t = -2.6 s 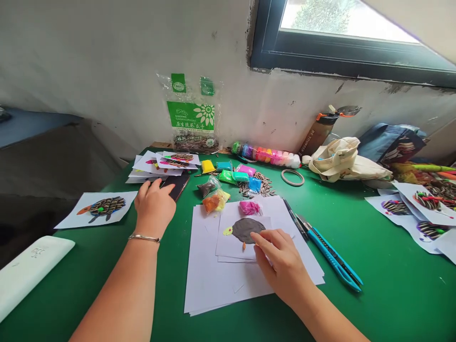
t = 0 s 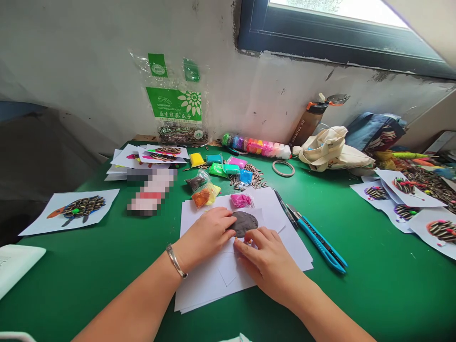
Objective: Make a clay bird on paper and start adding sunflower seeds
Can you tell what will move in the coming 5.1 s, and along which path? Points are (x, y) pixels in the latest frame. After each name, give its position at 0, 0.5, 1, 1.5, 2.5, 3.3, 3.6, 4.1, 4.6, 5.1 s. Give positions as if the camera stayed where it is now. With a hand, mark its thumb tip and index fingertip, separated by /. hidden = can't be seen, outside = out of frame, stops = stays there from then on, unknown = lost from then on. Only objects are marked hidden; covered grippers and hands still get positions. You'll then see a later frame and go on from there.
left hand: (233, 229)/(238, 226) (237, 234)/(242, 222) (238, 230)/(245, 221) (234, 226)/(244, 221) (232, 225)/(245, 221) (232, 225)/(245, 221) (233, 225)/(244, 222) (229, 223)/(235, 218) (225, 215)/(233, 209) (226, 214)/(233, 215)
right hand: (246, 253)/(234, 245) (261, 253)/(250, 239) (258, 258)/(248, 240) (244, 259)/(235, 240) (246, 258)/(236, 243) (242, 260)/(236, 239) (252, 249)/(247, 228) (295, 228)/(285, 220) (270, 185)/(265, 190) (269, 186)/(262, 184)

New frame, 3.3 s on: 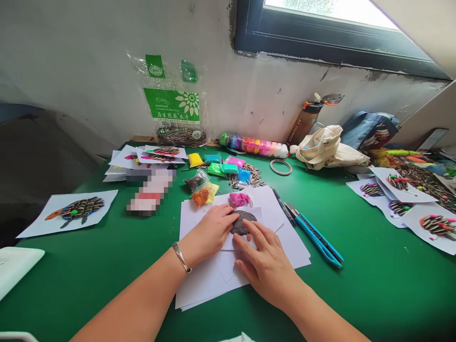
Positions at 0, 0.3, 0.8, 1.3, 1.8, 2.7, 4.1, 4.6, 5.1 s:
striped sunflower seed: hidden hidden hidden (263, 184) (260, 177) (245, 225) (232, 240) stops
left hand: (231, 223)/(243, 219) (232, 223)/(243, 220) (228, 221)/(234, 216) (224, 214)/(232, 207) (224, 213)/(232, 213) (229, 225)/(237, 218) (230, 229)/(240, 221) (230, 229)/(238, 223) (230, 230)/(237, 224)
right hand: (241, 257)/(235, 236) (251, 246)/(246, 226) (293, 225)/(283, 218) (268, 184)/(263, 188) (266, 185)/(260, 183) (252, 228)/(245, 230) (240, 237)/(236, 244) stops

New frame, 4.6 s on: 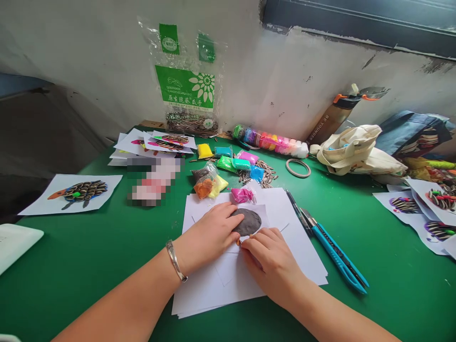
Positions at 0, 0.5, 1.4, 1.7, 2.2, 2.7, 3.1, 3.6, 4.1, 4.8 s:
right hand: (248, 245)/(243, 250) (249, 246)/(244, 252) (250, 246)/(246, 255) (251, 244)/(245, 248) (244, 238)/(239, 245) (246, 237)/(241, 243) (246, 235)/(242, 243) (245, 235)/(242, 243) (246, 239)/(243, 247) (246, 238)/(243, 246)

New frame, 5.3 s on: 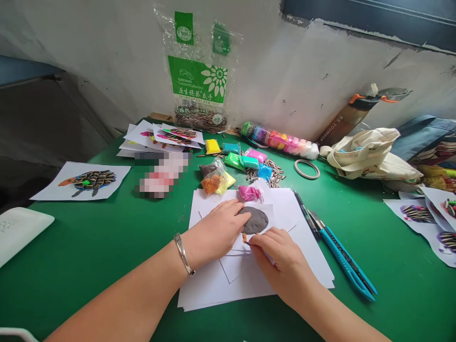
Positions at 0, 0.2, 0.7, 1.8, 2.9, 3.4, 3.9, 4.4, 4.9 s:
striped sunflower seed: (247, 242) (246, 242) (245, 241) (261, 232) (262, 230) (267, 227) (271, 235) (264, 235) (262, 234)
left hand: (238, 226)/(249, 226) (243, 226)/(248, 228) (245, 226)/(251, 225) (247, 230)/(250, 226) (249, 233)/(255, 219) (248, 230)/(255, 220) (247, 220)/(255, 222) (256, 241)/(257, 243) (253, 251)/(257, 246)
right hand: (257, 244)/(250, 248) (255, 243)/(249, 248) (254, 242)/(247, 247) (269, 234)/(263, 239) (270, 233)/(265, 238) (276, 229)/(270, 233) (281, 236)/(272, 241) (274, 239)/(272, 248) (272, 240)/(269, 245)

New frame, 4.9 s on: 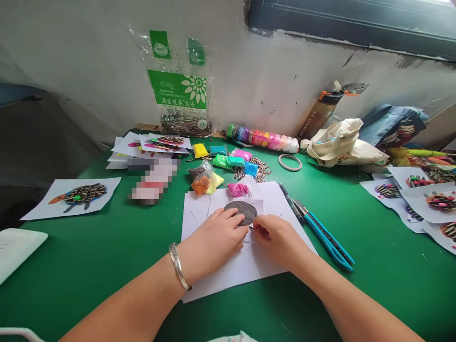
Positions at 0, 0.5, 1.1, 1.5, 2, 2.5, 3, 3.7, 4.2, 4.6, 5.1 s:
right hand: (261, 230)/(258, 236) (259, 231)/(256, 236) (256, 232)/(254, 238) (256, 233)/(255, 240) (255, 234)/(255, 242) (254, 234)/(252, 239) stops

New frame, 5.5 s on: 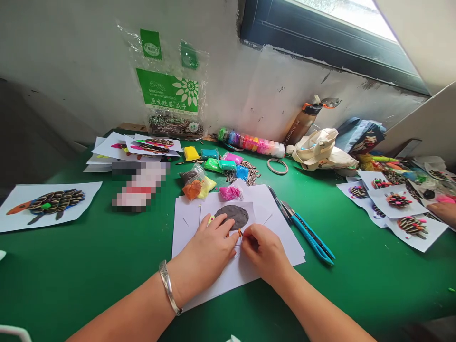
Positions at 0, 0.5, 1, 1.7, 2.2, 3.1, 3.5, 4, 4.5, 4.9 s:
striped sunflower seed: (242, 235) (241, 235) (241, 236) (241, 234) (240, 233) (242, 233) (241, 235) (242, 235) (230, 230) (227, 237)
left hand: (235, 245)/(240, 237) (235, 245)/(239, 237) (235, 244)/(239, 237) (235, 244)/(238, 239) (235, 244)/(238, 237) (226, 233)/(231, 228) (222, 236)/(228, 220) (218, 230)/(225, 215) (217, 234)/(224, 220) (217, 234)/(224, 219)
right hand: (247, 237)/(245, 243) (247, 238)/(247, 245) (246, 238)/(246, 246) (245, 237)/(244, 241) (245, 237)/(244, 243) (248, 237)/(246, 241) (247, 238)/(245, 242) (248, 239)/(245, 242) (239, 234)/(232, 240) (235, 241)/(227, 244)

